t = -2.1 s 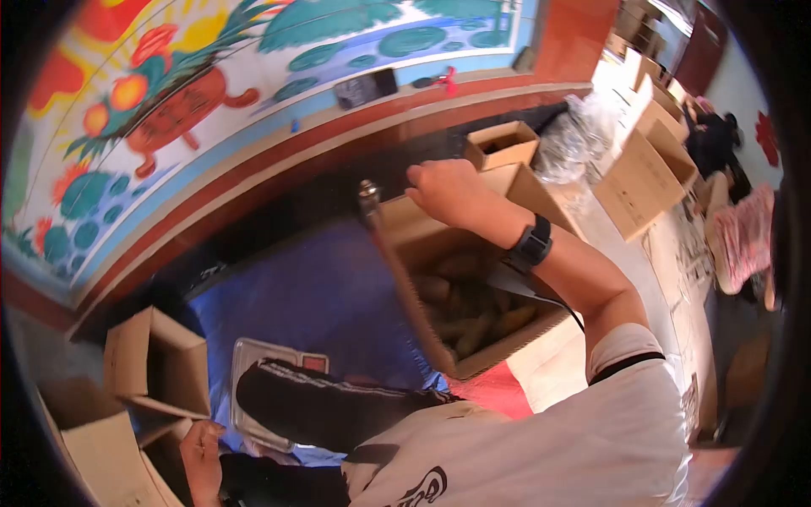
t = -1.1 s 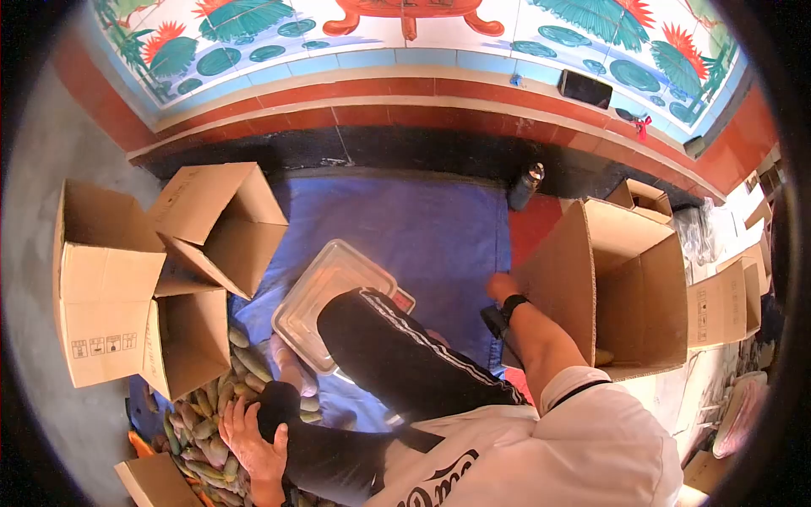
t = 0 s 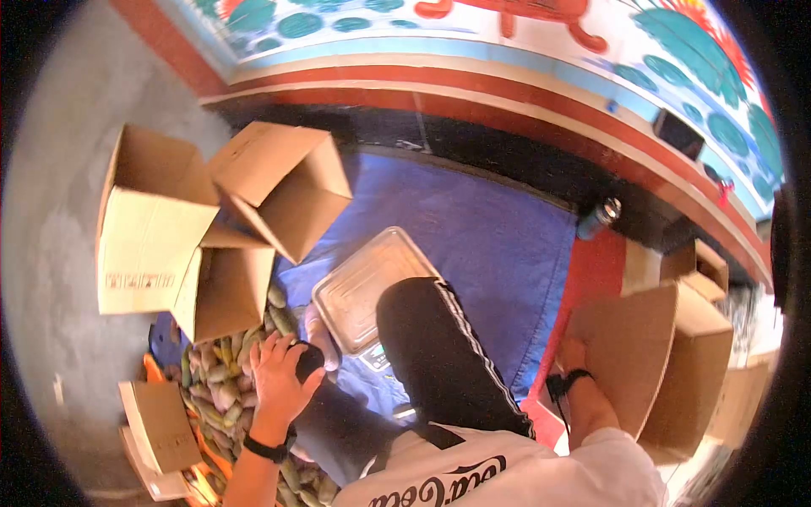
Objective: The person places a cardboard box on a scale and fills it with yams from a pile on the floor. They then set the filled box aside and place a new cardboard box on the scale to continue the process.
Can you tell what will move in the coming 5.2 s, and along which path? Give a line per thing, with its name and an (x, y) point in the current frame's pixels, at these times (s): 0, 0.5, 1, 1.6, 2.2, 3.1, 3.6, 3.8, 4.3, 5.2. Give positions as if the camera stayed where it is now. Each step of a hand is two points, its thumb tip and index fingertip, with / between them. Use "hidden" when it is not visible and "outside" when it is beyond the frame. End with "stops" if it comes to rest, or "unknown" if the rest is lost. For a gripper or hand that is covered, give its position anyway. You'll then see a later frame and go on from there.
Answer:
large open cardboard box: (152, 228) (152, 228) (152, 228) (152, 228) (145, 224) (161, 266) (168, 259) (161, 257) (112, 270) (257, 211)
left hand: (320, 370)/(300, 349) (315, 378)/(292, 355) (303, 381)/(288, 362) (191, 282)/(174, 263) (177, 213)/(154, 190) (169, 336)/(146, 343) (176, 320)/(161, 328) (159, 345)/(148, 338) (105, 381)/(99, 369) (126, 399)/(130, 364)
right hand: (561, 347)/(563, 348) (601, 374)/(606, 373) (492, 250)/(495, 244) (397, 287)/(398, 283) (394, 283)/(400, 283) (394, 287)/(399, 282) (402, 283)/(404, 279) (399, 284)/(402, 280) (397, 286)/(402, 284) (459, 204)/(444, 177)

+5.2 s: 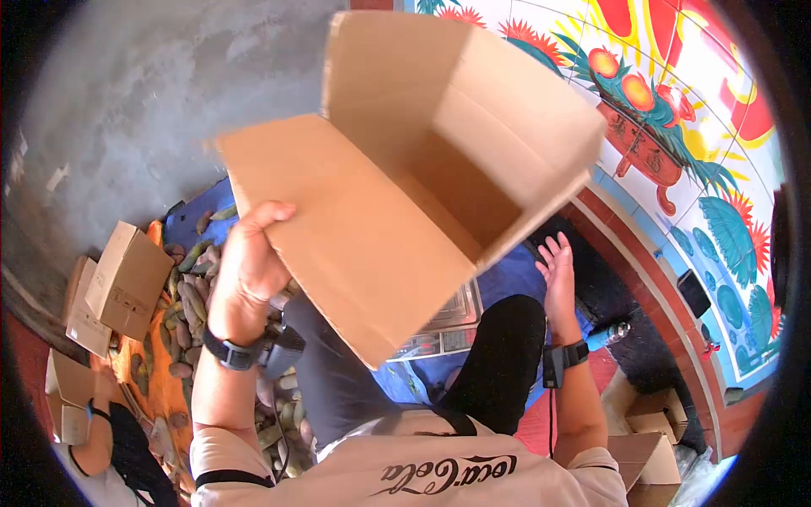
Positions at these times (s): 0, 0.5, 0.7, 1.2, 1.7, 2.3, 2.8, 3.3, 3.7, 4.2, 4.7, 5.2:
large open cardboard box: (418, 177) (446, 224) (438, 228) (435, 221) (446, 223) (447, 225) (450, 229) (450, 225) (453, 218) (441, 222) stops
left hand: (282, 204)/(305, 186) (356, 242)/(372, 227) (340, 238)/(357, 230) (331, 212)/(348, 226) (356, 219)/(359, 217) (346, 220)/(354, 211) (379, 283)/(360, 234) (387, 269)/(361, 224) (381, 283)/(351, 233) (268, 326)/(263, 319) (273, 412)/(266, 412) (274, 443)/(252, 436)
right hand: (568, 249)/(559, 234) (578, 261)/(558, 255) (566, 260)/(546, 258) (545, 257)/(531, 252) (541, 256)/(532, 249) (543, 264)/(541, 254) (526, 272)/(525, 265) (517, 269)/(519, 264) (521, 276)/(523, 270) (552, 276)/(546, 268) stops

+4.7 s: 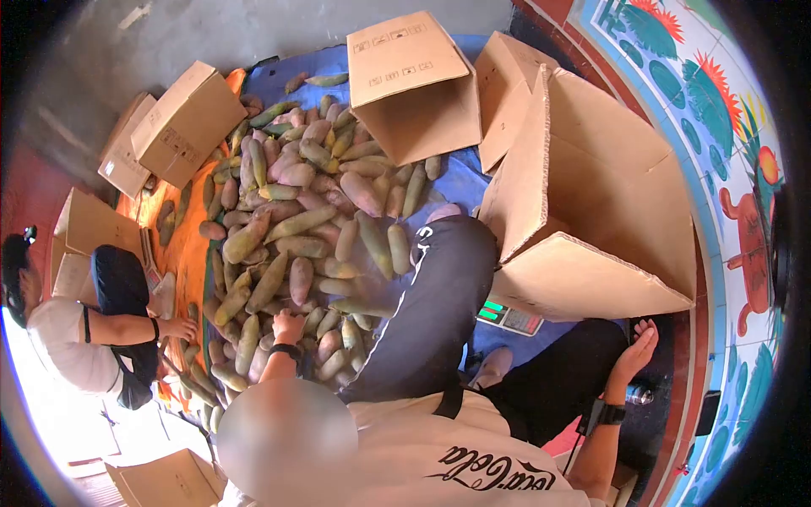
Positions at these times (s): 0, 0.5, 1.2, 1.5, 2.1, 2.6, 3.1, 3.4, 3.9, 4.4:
plump pink yam: (300, 279) (300, 279) (300, 279) (304, 269) (303, 273) (308, 282) (312, 271) (387, 170) (641, 199) (618, 232)
left hand: (300, 314)/(292, 310) (286, 347)/(265, 331) (305, 313)/(288, 298) (311, 283)/(297, 261) (315, 278)/(315, 266) (311, 292)/(305, 281) (316, 281)/(296, 262) (366, 203)/(327, 163) (589, 216)/(600, 144) (599, 241)/(600, 192)
right hand: (651, 330)/(649, 318) (648, 326)/(648, 316) (646, 323)/(646, 315) (644, 323)/(647, 317) (639, 324)/(641, 318) (637, 324)/(640, 317) stops

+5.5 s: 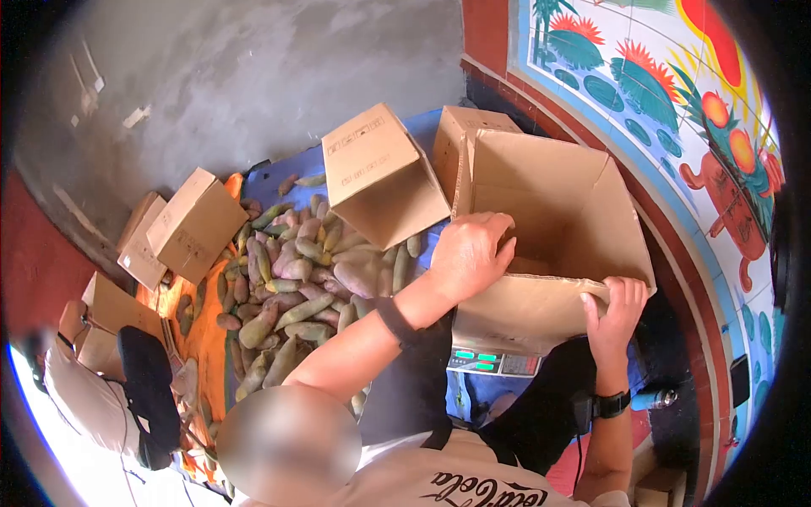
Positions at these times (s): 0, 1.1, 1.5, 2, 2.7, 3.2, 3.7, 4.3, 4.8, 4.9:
long curved green yam: (364, 372) (364, 372) (374, 375) (371, 372) (384, 219) hidden hidden hidden hidden hidden
left hand: (507, 244)/(505, 227) (349, 384)/(341, 375) (355, 389)/(346, 378) (368, 390)/(359, 395) (370, 277)/(362, 268) (470, 273)/(466, 249) (341, 329)/(340, 324) (330, 432)/(324, 423) (325, 435)/(306, 422) (327, 434)/(309, 421)
right hand: (585, 297)/(607, 281) (588, 330)/(605, 308) (584, 347)/(596, 326) (583, 345)/(594, 326) (581, 346)/(595, 327) (584, 347)/(596, 329) (583, 345)/(594, 327) (581, 342)/(590, 324) stops

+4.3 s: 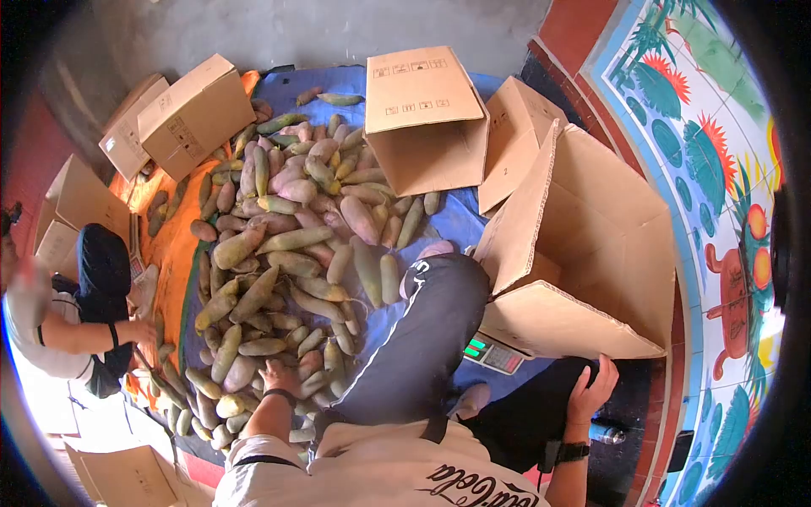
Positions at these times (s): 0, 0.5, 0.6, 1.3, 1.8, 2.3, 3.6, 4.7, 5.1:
stubby greenish-brown yam: hidden hidden hidden (315, 348) (388, 215) (634, 285) hidden hidden hidden
left hand: (294, 382)/(288, 370) (286, 383)/(267, 364) (288, 383)/(271, 364) (317, 366)/(308, 340) (406, 251)/(370, 192) (608, 302)/(662, 278) (272, 335)/(269, 326) (249, 366)/(242, 359) (254, 369)/(244, 363)

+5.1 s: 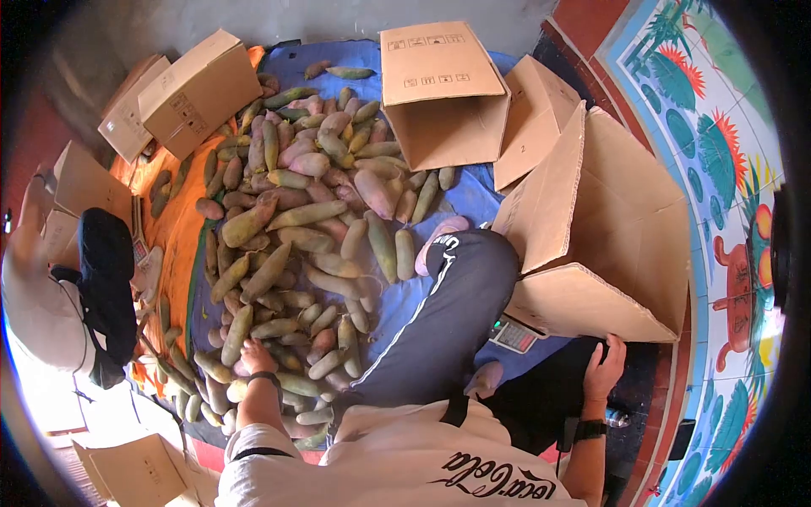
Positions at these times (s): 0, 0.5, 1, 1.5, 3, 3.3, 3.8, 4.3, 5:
plump brownish yam: hidden (289, 331) (422, 219) (608, 247) hidden hidden hidden hidden hidden
tapered olive-green yam: (266, 273) (266, 273) (266, 273) (266, 273) (266, 273) (266, 273) (266, 273) (303, 298) (415, 222)
left hand: (266, 351)/(255, 344) (291, 341)/(273, 323) (425, 252)/(391, 208) (605, 275)/(612, 214) (274, 344)/(261, 332) (282, 328)/(275, 312) (326, 335)/(315, 332) (328, 314)/(327, 320) (392, 269)/(399, 256)

